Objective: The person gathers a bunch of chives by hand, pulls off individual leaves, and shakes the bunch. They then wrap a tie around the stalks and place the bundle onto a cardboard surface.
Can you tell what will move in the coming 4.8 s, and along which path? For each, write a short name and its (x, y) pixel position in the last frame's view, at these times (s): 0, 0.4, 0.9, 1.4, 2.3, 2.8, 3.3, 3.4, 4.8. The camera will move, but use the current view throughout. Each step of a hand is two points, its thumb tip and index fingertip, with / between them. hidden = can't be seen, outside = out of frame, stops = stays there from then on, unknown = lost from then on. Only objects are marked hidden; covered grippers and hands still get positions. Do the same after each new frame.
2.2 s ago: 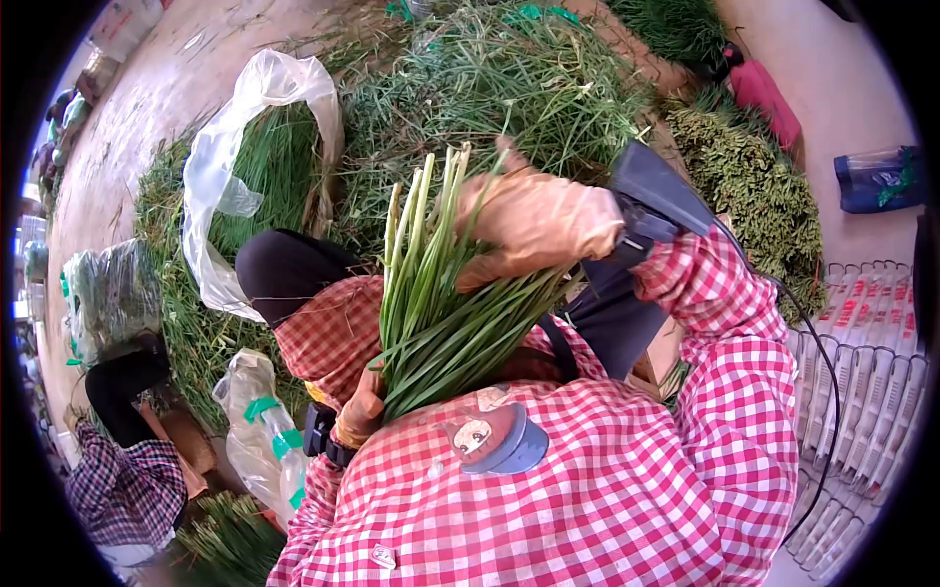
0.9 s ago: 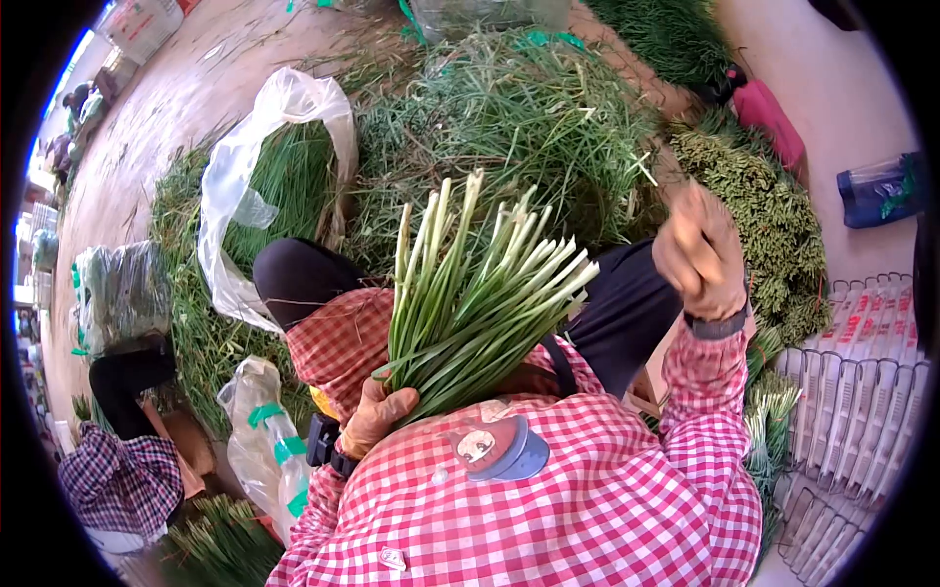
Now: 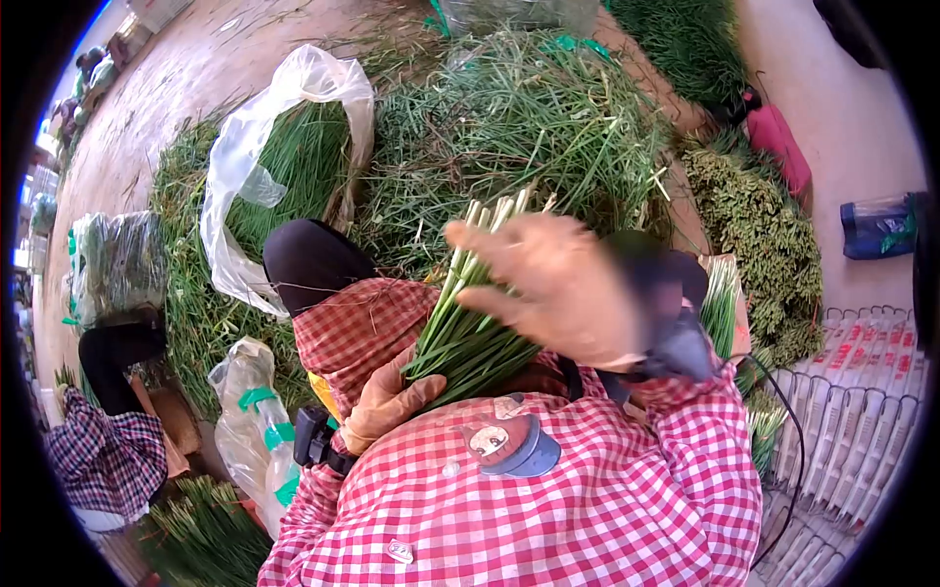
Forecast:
bunch of green chives: (470, 326) (471, 316) (492, 275) (536, 286) (481, 322) (472, 311) (460, 305) (467, 303) (443, 311)
left hand: (437, 381)/(445, 339) (403, 384)/(414, 349) (456, 343)/(449, 286) (491, 378)/(466, 261) (457, 397)/(455, 345) (447, 374)/(449, 348) (393, 348)/(422, 346) (392, 349)/(418, 351) (387, 335)/(430, 331)
right hand: (485, 273)/(470, 251) (696, 208)/(688, 200) (480, 363)/(453, 328) (542, 287)/(499, 244) (543, 291)/(570, 225) (698, 241)/(676, 220) (542, 315)/(528, 278) (551, 275)/(525, 254) (627, 159)/(617, 168)

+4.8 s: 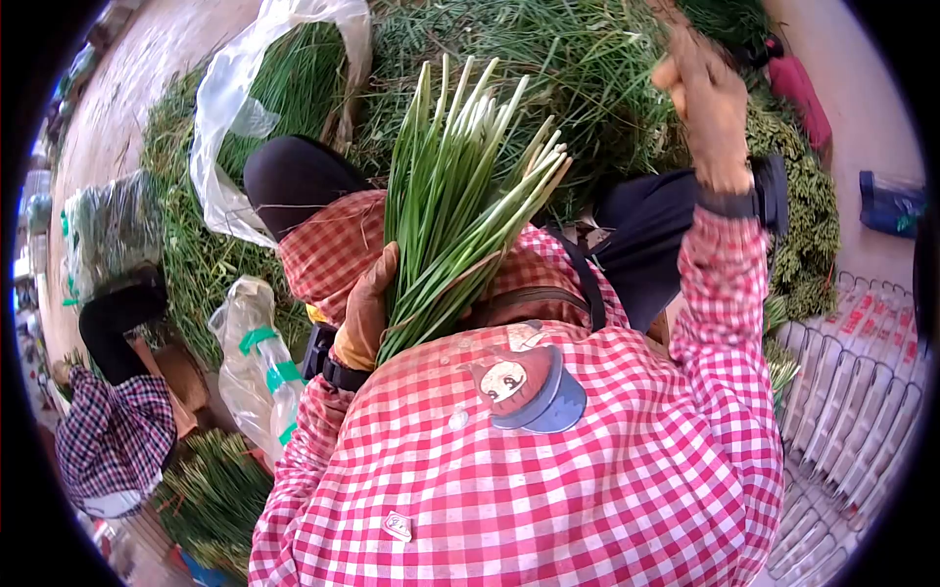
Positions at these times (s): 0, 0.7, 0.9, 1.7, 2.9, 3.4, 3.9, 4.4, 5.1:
bunch of green chives: (448, 220) (457, 201) (438, 195) (396, 200) (406, 193) (405, 205) (424, 199) (446, 196) (421, 195)
left hand: (384, 249)/(434, 244) (411, 247)/(423, 217) (390, 236)/(436, 207) (332, 265)/(439, 224) (380, 284)/(423, 257) (386, 295)/(428, 265) (394, 302)/(436, 268) (401, 297)/(447, 262) (366, 273)/(423, 231)
right hand: (657, 55)/(646, 66) (500, 266)/(506, 261) (671, 355)/(683, 340) (550, 181)/(537, 161) (617, 139)/(601, 87) (604, 133)/(589, 147) (619, 101)/(613, 41) (758, 44)/(707, 25) (647, 59)/(643, 48)

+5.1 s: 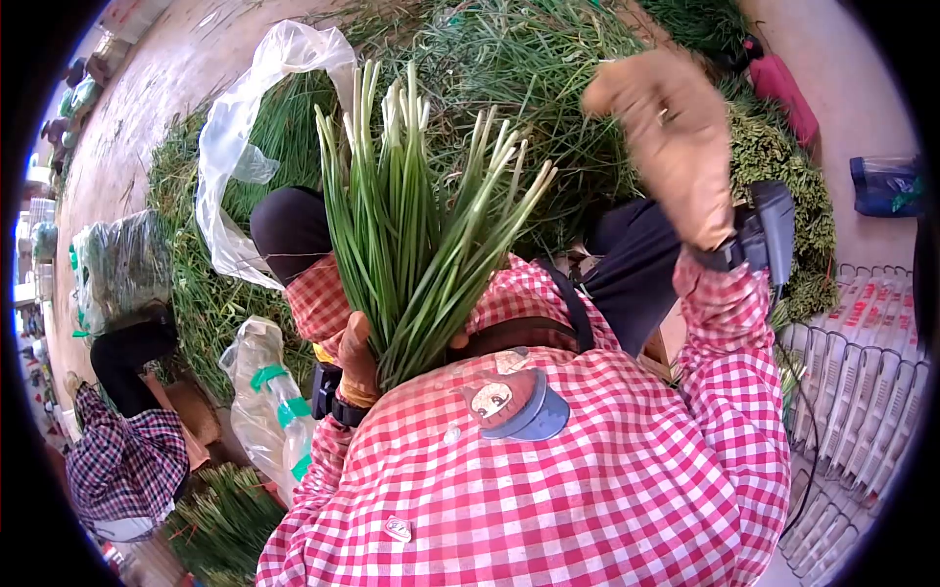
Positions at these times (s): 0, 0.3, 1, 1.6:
right hand: (597, 101)/(594, 90) (512, 215)/(505, 192) (492, 318)/(502, 309) (551, 195)/(547, 168)

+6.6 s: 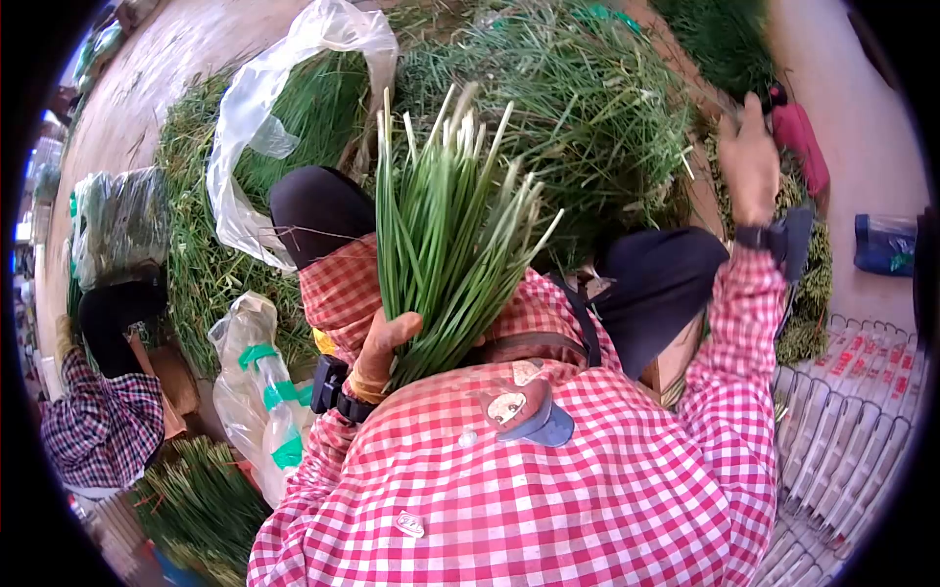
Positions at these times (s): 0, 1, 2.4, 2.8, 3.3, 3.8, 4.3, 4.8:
bunch of green chives: (444, 247) (670, 153) (664, 250) (576, 210) (532, 199) (603, 260) (551, 213) (461, 108)
left hand: (408, 321)/(450, 289) (540, 307)/(579, 249) (598, 310)/(591, 240) (549, 156)/(550, 93) (502, 128)/(553, 49) (598, 159)/(616, 161) (475, 73)/(492, 45) outside
right hand: (719, 108)/(724, 117) (652, 167)/(630, 165) (643, 324)/(626, 289) (544, 300)/(547, 261) (561, 245)/(540, 236) (478, 163)/(484, 133) (694, 39)/(649, 38) (658, 283)/(641, 266)

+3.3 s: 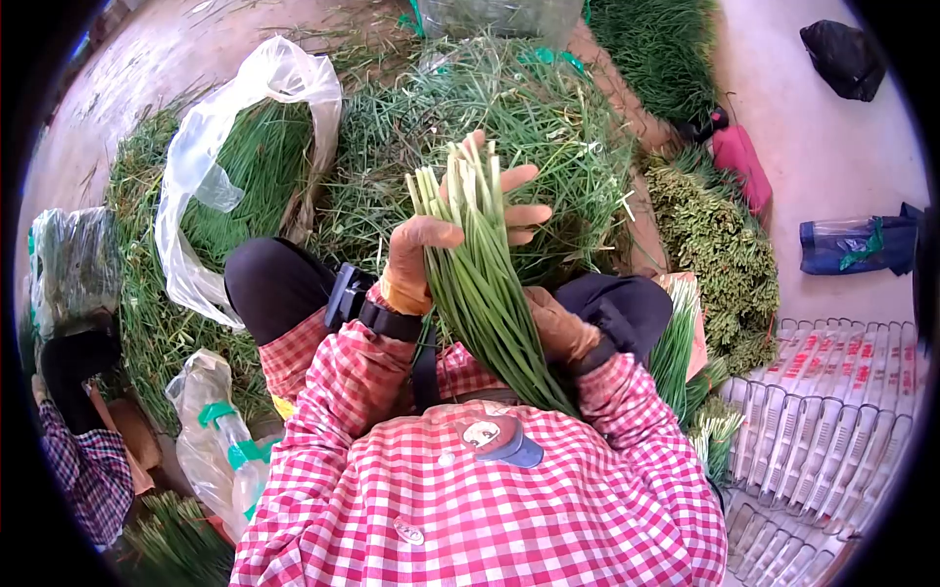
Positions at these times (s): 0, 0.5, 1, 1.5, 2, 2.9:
bunch of green chives: (477, 279) (548, 330) (496, 285) (409, 205) (522, 155) (728, 189)
left hand: (450, 230)/(500, 127) (541, 239)/(558, 228) (421, 154)/(438, 115) (165, 34)/(161, 32) unknown
right hand: (506, 313)/(485, 303) (424, 243)/(428, 200) (647, 126)/(599, 117) (600, 340)/(583, 323) (730, 429)/(676, 399) (740, 323)/(720, 308)

